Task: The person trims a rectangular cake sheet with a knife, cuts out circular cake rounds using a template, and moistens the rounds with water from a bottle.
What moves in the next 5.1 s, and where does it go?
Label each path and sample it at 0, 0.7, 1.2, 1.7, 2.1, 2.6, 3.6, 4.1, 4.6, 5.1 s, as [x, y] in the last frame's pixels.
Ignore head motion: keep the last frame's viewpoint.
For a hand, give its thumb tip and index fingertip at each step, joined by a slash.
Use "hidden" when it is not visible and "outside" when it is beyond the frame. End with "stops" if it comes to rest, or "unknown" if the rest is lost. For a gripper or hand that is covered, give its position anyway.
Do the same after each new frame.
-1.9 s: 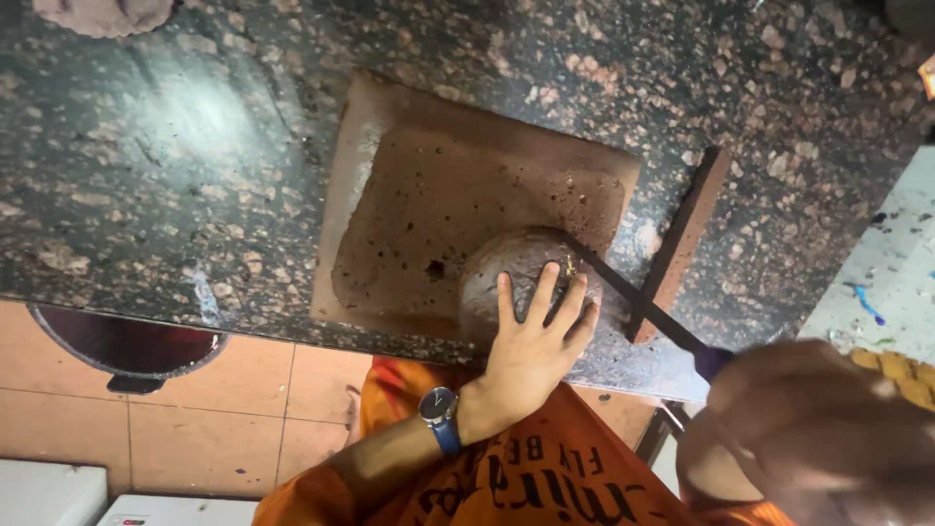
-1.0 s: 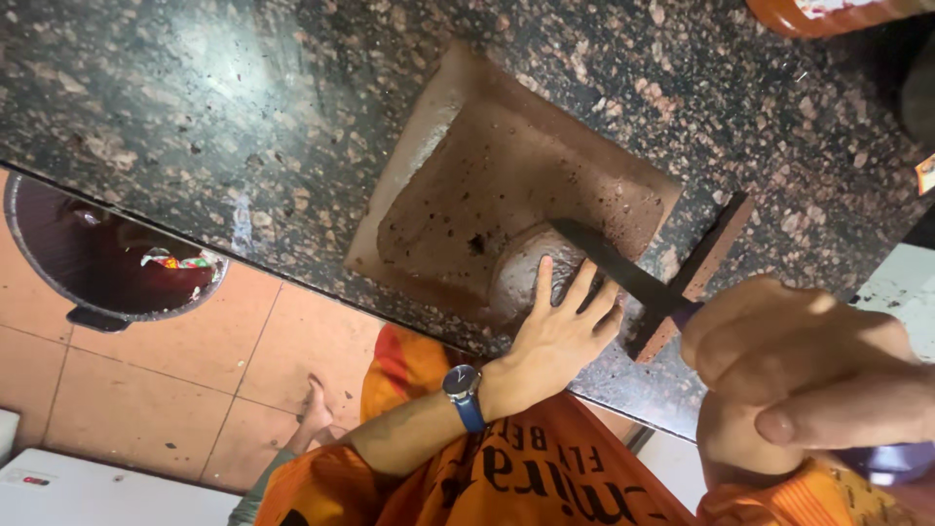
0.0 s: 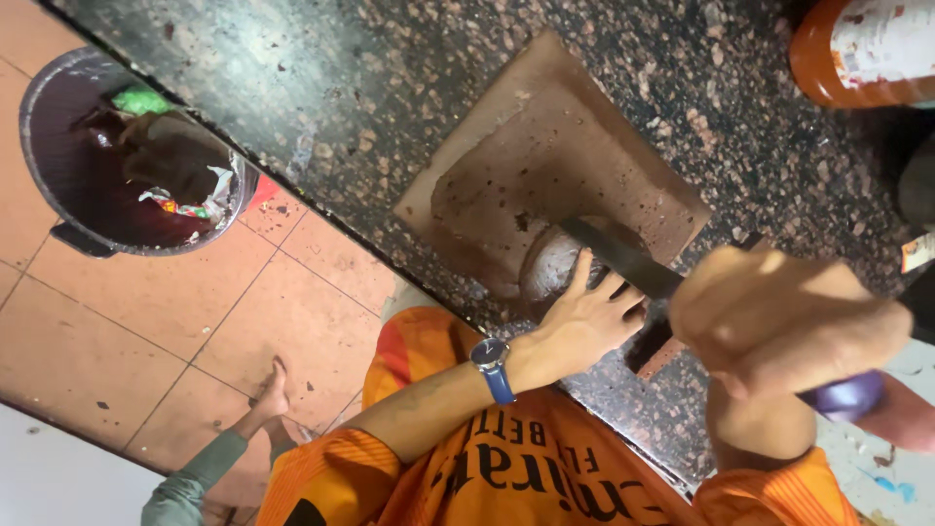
long knife with purple handle: [643, 270] [630, 279] [610, 294] [590, 302] [559, 298] [573, 308] [691, 432] [710, 503] [703, 497] [733, 481]
left hand: [603, 337]/[635, 315] [613, 318]/[636, 303] [629, 312]/[653, 293] [628, 306]/[649, 282] [631, 306]/[656, 278] [641, 312]/[663, 280] [625, 327]/[682, 303] [594, 330]/[634, 309] stops
right hand: outside/[749, 389] [813, 455]/[776, 335] [834, 470]/[738, 354] [820, 484]/[709, 382] [788, 468]/[673, 367] [801, 514]/[674, 407] outside/[697, 491] outside outside outside

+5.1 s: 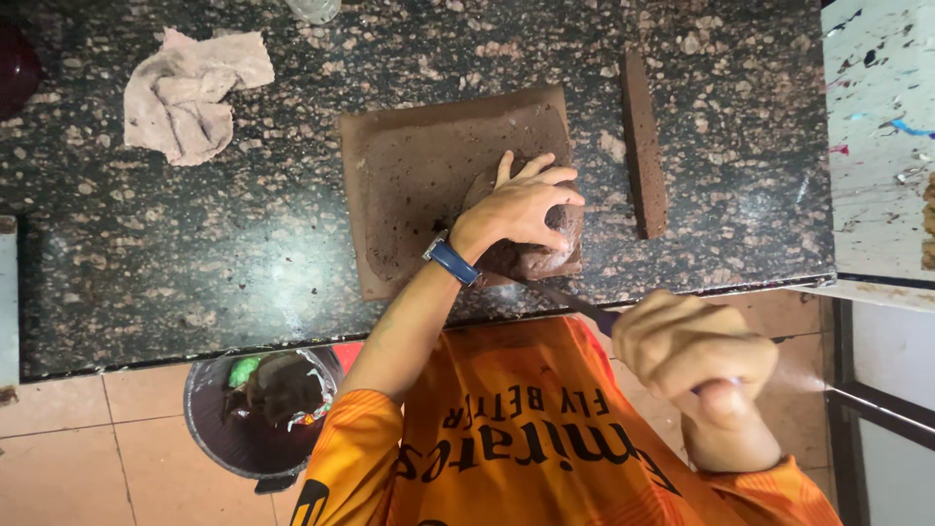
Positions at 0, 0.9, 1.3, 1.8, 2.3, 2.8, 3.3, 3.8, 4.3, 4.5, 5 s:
long knife with purple handle: [570, 302] [620, 263] [634, 245] [649, 228] [665, 206] [679, 195] [692, 185] [588, 122] [605, 126] stops
dark domed cake (template): [523, 221] [523, 221] [523, 221] [523, 221] [523, 221] [523, 221] [523, 221] [523, 221] [542, 212] [573, 187] [730, 123]
left hand: [560, 251]/[578, 207] [552, 248]/[572, 203] [551, 249]/[572, 202] [551, 246]/[572, 201] [551, 247]/[572, 201] [552, 243]/[572, 193] [549, 244]/[569, 191] [476, 197]/[459, 156] [513, 218]/[486, 174] [537, 207]/[510, 154] [688, 113]/[671, 81]
right hand: [739, 408]/[676, 404] [801, 279]/[723, 257] [838, 231]/[779, 210] [863, 202]/[789, 179] [896, 169]/[794, 159] [900, 174]/[785, 165] [909, 221]/[806, 203] [618, 232]/[619, 229] [578, 228]/[600, 196] [620, 215]/[638, 180] [768, 147]/[775, 134]

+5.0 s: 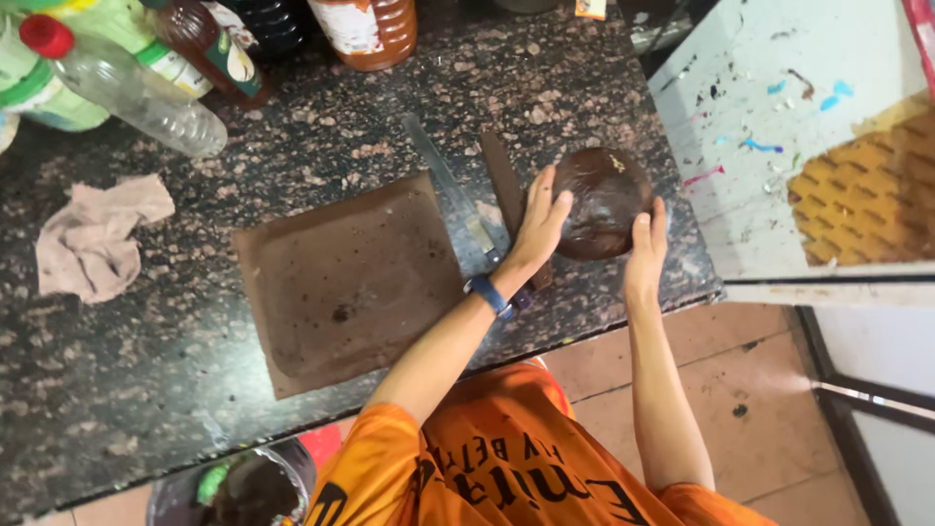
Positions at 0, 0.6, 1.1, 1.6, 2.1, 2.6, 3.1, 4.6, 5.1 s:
dark domed cake (template): [600, 203] [630, 225] stops
long narrow cake strip: [511, 202] [520, 219] [467, 268] [276, 503] [288, 464] stops
small cake corner offcut: hidden hidden hidden hidden hidden [519, 316] [549, 306] hidden hidden
left hand: [566, 196]/[550, 167] [524, 207]/[497, 174] [416, 282]/[405, 258] outside [326, 421]/[321, 407] [468, 340]/[451, 292] [465, 339]/[460, 302] [360, 394]/[365, 373] [414, 319]/[376, 296]
right hand: [645, 216]/[656, 199] [526, 296]/[549, 249] [502, 330]/[501, 279] outside [383, 389]/[373, 370] [506, 332]/[534, 280] [533, 313]/[550, 274] [438, 345]/[436, 323] [526, 303]/[551, 271]

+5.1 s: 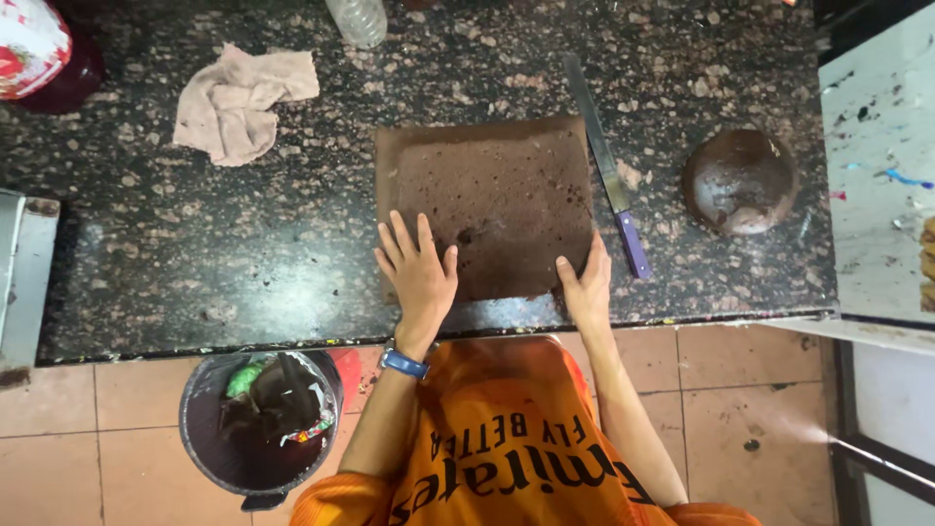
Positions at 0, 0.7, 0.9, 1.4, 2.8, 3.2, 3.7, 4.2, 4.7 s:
rectangular chocolate cake sheet: [486, 209] [478, 216] [448, 216] [354, 242] [294, 286] [114, 323] [48, 350] [11, 338] [11, 338]
left hand: [452, 247]/[418, 213] [393, 240]/[376, 215] [370, 257]/[353, 226] [225, 339]/[250, 294] [190, 399]/[213, 353] [56, 448]/[61, 404] outside [59, 418]/[68, 392] [440, 333]/[440, 305]
right hand: [566, 259]/[598, 231] [568, 181]/[570, 161] [537, 169]/[534, 144] [486, 212]/[490, 211] [352, 261]/[327, 261] [77, 311]/[59, 299] outside [173, 314]/[172, 316] [532, 319]/[528, 313]

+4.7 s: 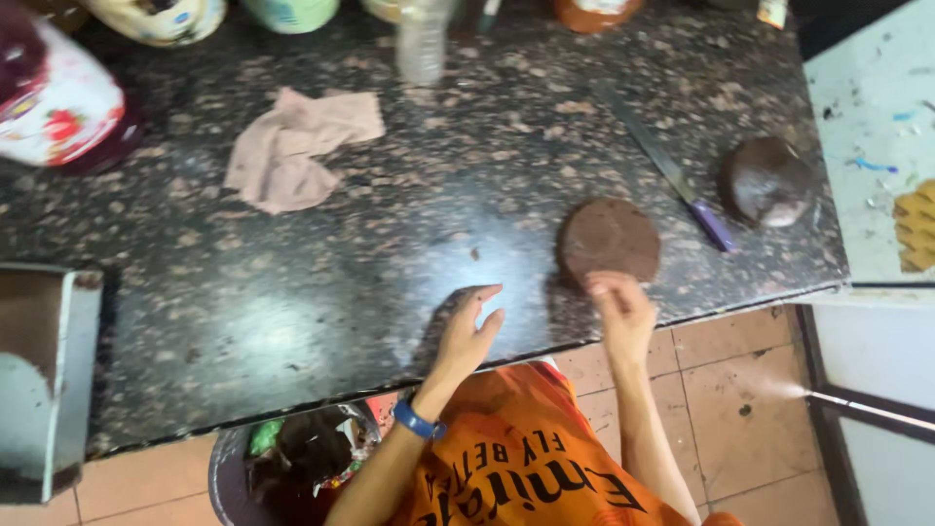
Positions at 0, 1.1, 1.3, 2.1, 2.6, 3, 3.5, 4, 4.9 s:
long knife with purple handle: [665, 164] [670, 188] [691, 201] [555, 241] [582, 217] [605, 197] [626, 162] [522, 194] [323, 257]
flat round chocolate cake layer: [609, 245] [556, 252] [550, 253] [515, 290] [464, 343] [459, 322] [494, 304] [436, 340] [368, 405]
left hand: [500, 313]/[496, 286] [530, 254]/[558, 233] [521, 257]/[549, 231] [484, 301]/[515, 274] [426, 360]/[452, 329] [430, 333]/[457, 302] [452, 319]/[480, 288] [405, 367]/[426, 328] [348, 426]/[359, 386]
right hand: [598, 289]/[593, 284] [681, 272]/[693, 244] [692, 296]/[697, 285] [589, 316]/[597, 305] [484, 341]/[474, 321] [618, 257]/[618, 247] [635, 214]/[637, 202] [455, 338]/[448, 319] [390, 291]/[381, 272]

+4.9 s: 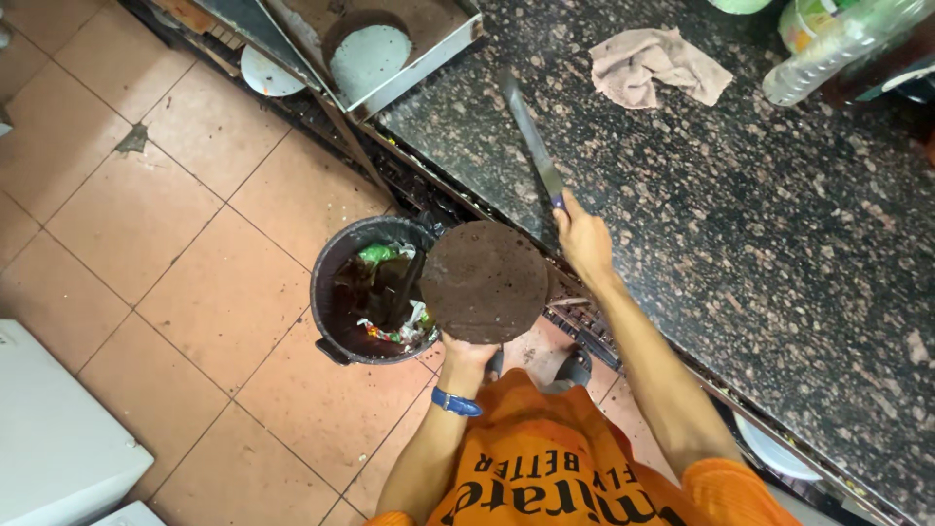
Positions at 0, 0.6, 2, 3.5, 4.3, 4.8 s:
long knife with purple handle: [538, 152] hidden [929, 371] [729, 340] [862, 410] [851, 403]
flat round chocolate cake layer: [484, 282] [567, 294] [797, 367] [797, 367] [823, 383] [821, 384]
pale pink cloth: [653, 67] [653, 67] [653, 67] [606, 137] [678, 134] [678, 134]
left hand: [447, 287]/[478, 268] [515, 287]/[551, 279] [673, 288]/[667, 268] [597, 169]/[587, 155] [779, 362]/[764, 323] [851, 419]/[877, 375]
right hand: [554, 222]/[558, 203] [578, 334]/[580, 324] [808, 441]/[797, 430] [732, 447]/[729, 440] [826, 482]/[834, 460] [825, 477]/[833, 456]

